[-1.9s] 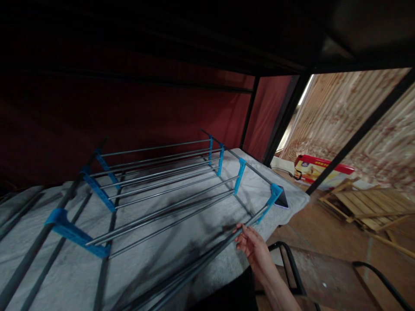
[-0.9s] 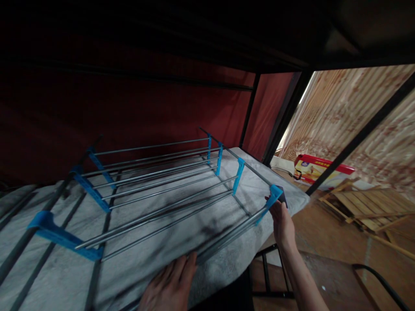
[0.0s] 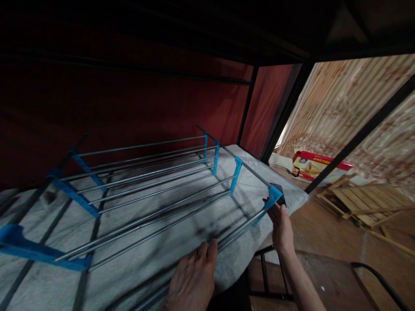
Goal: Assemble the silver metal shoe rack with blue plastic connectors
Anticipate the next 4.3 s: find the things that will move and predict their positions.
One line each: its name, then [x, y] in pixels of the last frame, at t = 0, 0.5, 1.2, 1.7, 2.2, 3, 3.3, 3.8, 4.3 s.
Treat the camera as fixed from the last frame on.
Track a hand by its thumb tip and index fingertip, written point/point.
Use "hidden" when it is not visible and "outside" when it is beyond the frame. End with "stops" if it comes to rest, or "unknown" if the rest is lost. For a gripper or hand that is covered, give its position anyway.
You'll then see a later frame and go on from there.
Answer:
metal shoe rack with blue connectors: [163, 200] [164, 202] [153, 228] [163, 221] [158, 221] [152, 219] [150, 220] [153, 220] [159, 219]
silver metal rod: [198, 261] [195, 264] [193, 275] [174, 295] [172, 295] [165, 297] [164, 296] [170, 292] [172, 291]
left hand: [197, 267]/[215, 243] [200, 261]/[215, 244] [204, 304]/[211, 273] outside outside outside outside outside outside
right hand: [284, 206]/[269, 198] [283, 206]/[269, 199] [212, 279]/[207, 256] outside outside outside outside outside outside

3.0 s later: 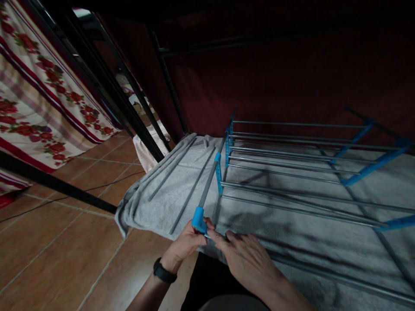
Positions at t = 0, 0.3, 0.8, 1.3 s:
right hand: [232, 248]/[209, 230] [231, 244]/[211, 228] [227, 242]/[219, 233] [229, 244]/[218, 234]

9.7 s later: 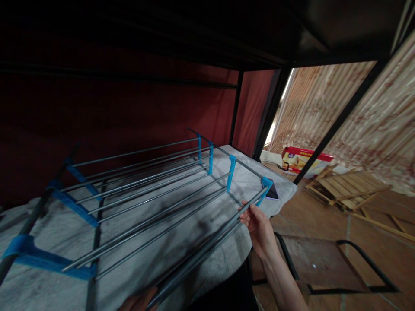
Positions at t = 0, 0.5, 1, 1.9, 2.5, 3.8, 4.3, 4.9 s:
metal shoe rack with blue connectors: [167, 207] [167, 207] [165, 206] [172, 205] [172, 204] [166, 209] [159, 221] [159, 221]
silver metal rod: [204, 251] [205, 247] [208, 245] [215, 242] [211, 237] [196, 238] [171, 260] [166, 270]
right hand: [251, 205]/[244, 204] [255, 205]/[249, 205] [283, 184]/[270, 179] [282, 183]/[267, 179] [282, 183]/[267, 179] [284, 184]/[268, 179] [282, 201]/[279, 190] outside

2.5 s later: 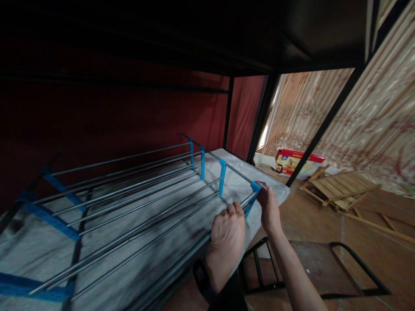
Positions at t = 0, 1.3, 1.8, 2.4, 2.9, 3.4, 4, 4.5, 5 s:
metal shoe rack with blue connectors: [157, 213] [150, 219] [140, 233] [140, 233] [136, 238] [134, 240] [132, 241] [130, 242] [128, 245]
silver metal rod: [198, 248] [182, 249] [151, 276] [138, 291] [152, 287] [152, 289] [156, 285] stops
left hand: [233, 216]/[236, 210] [232, 213]/[236, 207] [231, 237]/[239, 217] unknown
right hand: [271, 188]/[257, 183] [273, 189]/[258, 183] [270, 206]/[267, 195] outside outside outside outside outside outside

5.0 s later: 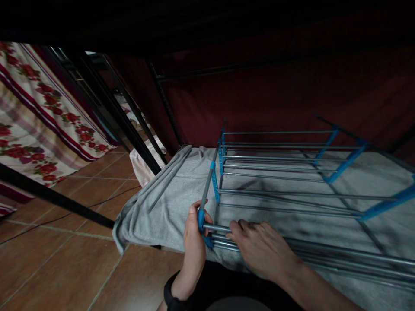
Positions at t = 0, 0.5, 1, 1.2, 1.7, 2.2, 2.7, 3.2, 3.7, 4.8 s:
metal shoe rack with blue connectors: [284, 196] [283, 197] [283, 197] [284, 198] [285, 193] [296, 194] [279, 194] stops
silver metal rod: [305, 244] [304, 245] [304, 246] [309, 246] [305, 242] [306, 238] [307, 240] [302, 235] [305, 240] [297, 237]
left hand: [192, 208]/[206, 203] [193, 207]/[207, 204] [197, 207]/[215, 209] [202, 208]/[216, 211] [221, 211]/[210, 198] [268, 248]/[280, 231] outside outside outside outside
right hand: [234, 236]/[235, 236] [235, 236]/[235, 237] [236, 236]/[236, 238] [234, 237]/[235, 238] [225, 236]/[233, 230] outside/[407, 212] outside outside outside outside

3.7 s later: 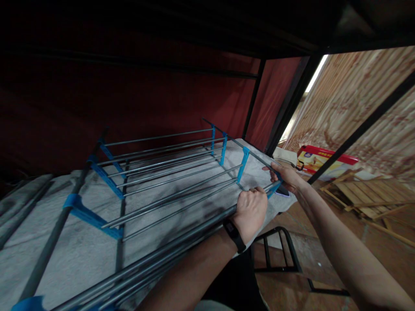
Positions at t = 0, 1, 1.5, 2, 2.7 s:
metal shoe rack with blue connectors: [182, 197] [181, 198] [176, 201] [167, 206] [176, 200]
left hand: [262, 195]/[259, 196] [262, 196]/[260, 199] [249, 210]/[247, 200] unknown

